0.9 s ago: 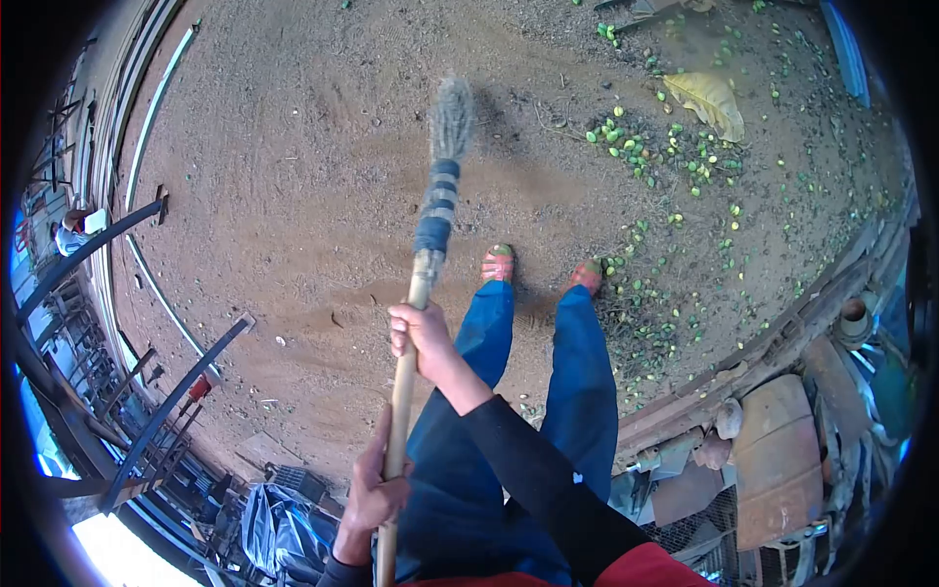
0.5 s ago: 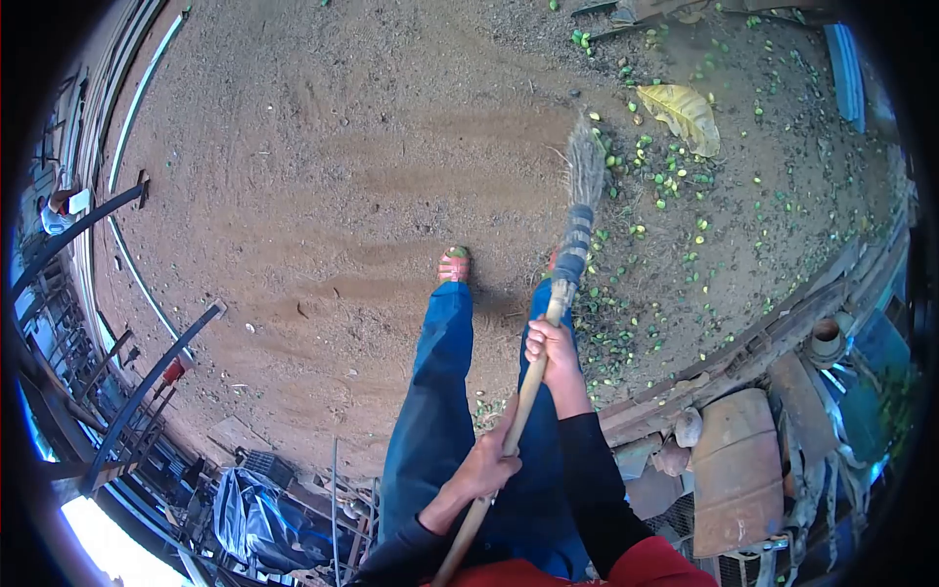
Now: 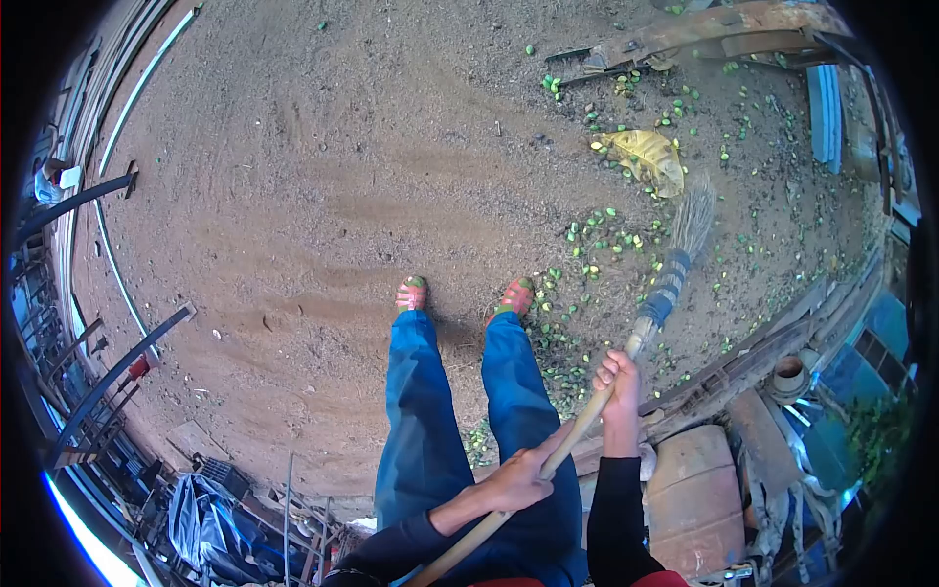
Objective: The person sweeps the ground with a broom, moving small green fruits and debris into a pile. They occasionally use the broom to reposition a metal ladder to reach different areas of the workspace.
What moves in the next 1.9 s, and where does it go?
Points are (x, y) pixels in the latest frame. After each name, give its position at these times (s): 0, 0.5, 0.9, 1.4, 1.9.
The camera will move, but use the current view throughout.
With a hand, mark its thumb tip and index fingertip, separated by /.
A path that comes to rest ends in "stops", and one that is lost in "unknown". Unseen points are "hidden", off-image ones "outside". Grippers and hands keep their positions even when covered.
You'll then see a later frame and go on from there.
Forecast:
wooden-handled straw broom: (632, 348) (424, 143) (437, 265) (408, 161) (439, 152)
left hand: (548, 481)/(569, 416) (381, 220)/(402, 147) (338, 445)/(369, 350) (331, 256)/(364, 183) (362, 232)/(406, 154)
right hand: (612, 350)/(616, 350) (517, 214)/(516, 193) (597, 348)/(598, 338) (553, 318)/(552, 305) (560, 346)/(559, 336)

